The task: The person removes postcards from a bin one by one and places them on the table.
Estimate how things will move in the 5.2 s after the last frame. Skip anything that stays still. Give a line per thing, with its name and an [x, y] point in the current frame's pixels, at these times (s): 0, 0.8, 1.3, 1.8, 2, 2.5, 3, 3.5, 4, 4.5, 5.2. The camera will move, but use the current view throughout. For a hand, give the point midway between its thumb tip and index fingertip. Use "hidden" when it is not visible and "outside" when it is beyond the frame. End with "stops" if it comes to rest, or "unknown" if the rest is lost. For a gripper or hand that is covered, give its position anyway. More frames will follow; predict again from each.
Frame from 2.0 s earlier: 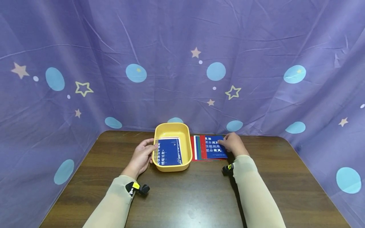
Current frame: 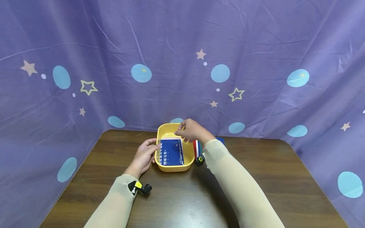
blue postcard with two lines of text and a small moon: [171, 152] [171, 153] [172, 152] [174, 144] [178, 140] [202, 136] [221, 137] [224, 142] [222, 148] stops
right hand: [173, 134] [167, 143] [170, 144] [174, 133] [178, 129] [202, 128] [220, 132] [224, 139] [223, 144] stops

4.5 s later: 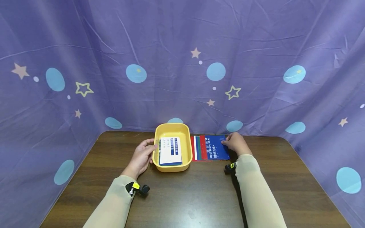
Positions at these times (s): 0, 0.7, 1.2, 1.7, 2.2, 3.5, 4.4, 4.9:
white postcard with blue text stripes: [171, 150] [171, 150] [171, 150] [171, 150] [171, 150] [168, 146] [193, 134] [218, 135]
right hand: [221, 143] [220, 142] [212, 136] [194, 132] [169, 130] [169, 140] [192, 127] [217, 130]

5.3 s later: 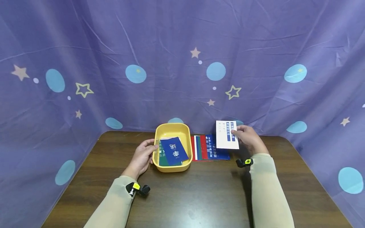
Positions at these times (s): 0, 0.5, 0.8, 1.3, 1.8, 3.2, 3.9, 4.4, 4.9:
white postcard with blue text stripes: [227, 135] [223, 144] [221, 146] [221, 147] [221, 146] [216, 149] stops
right hand: [227, 131] [223, 140] [223, 144] [224, 145] [222, 144] [190, 136] [164, 143] [167, 146] [170, 142]

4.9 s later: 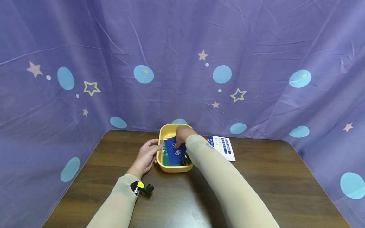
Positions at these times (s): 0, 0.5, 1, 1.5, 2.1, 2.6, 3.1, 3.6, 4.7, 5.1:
blue postcard with two large characters (幸运): [176, 150] [180, 141] [209, 135] [230, 139] [228, 146] [228, 147] stops
right hand: [173, 143] [179, 134] [209, 128] [228, 135] [226, 142] [227, 145] [226, 145] [228, 140] [174, 133] [167, 140]

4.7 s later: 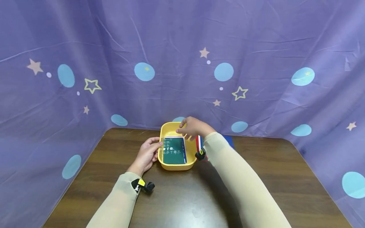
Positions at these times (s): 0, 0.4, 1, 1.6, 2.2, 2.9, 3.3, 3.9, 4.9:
green postcard with white text: [174, 151] [174, 151] [174, 151] [176, 147] [190, 132] [225, 135] [232, 137] [230, 144] [229, 146]
right hand: [175, 131] [168, 138] [171, 144] [174, 136] [188, 124] [224, 128] [231, 131] [229, 138] [227, 144]

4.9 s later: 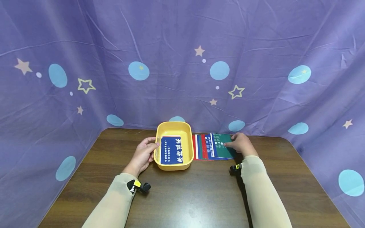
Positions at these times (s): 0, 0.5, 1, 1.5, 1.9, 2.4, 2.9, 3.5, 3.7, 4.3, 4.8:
blue postcard with large heading (保持温柔) and small text: [172, 150] [172, 150] [172, 150] [172, 150] [172, 150] [172, 150] [168, 151] [172, 137] [182, 133] [217, 133] [229, 140]
right hand: [225, 143] [226, 142] [219, 136] [201, 133] [175, 131] [167, 138] [168, 142] [178, 128] [186, 124] [220, 127] [231, 132]

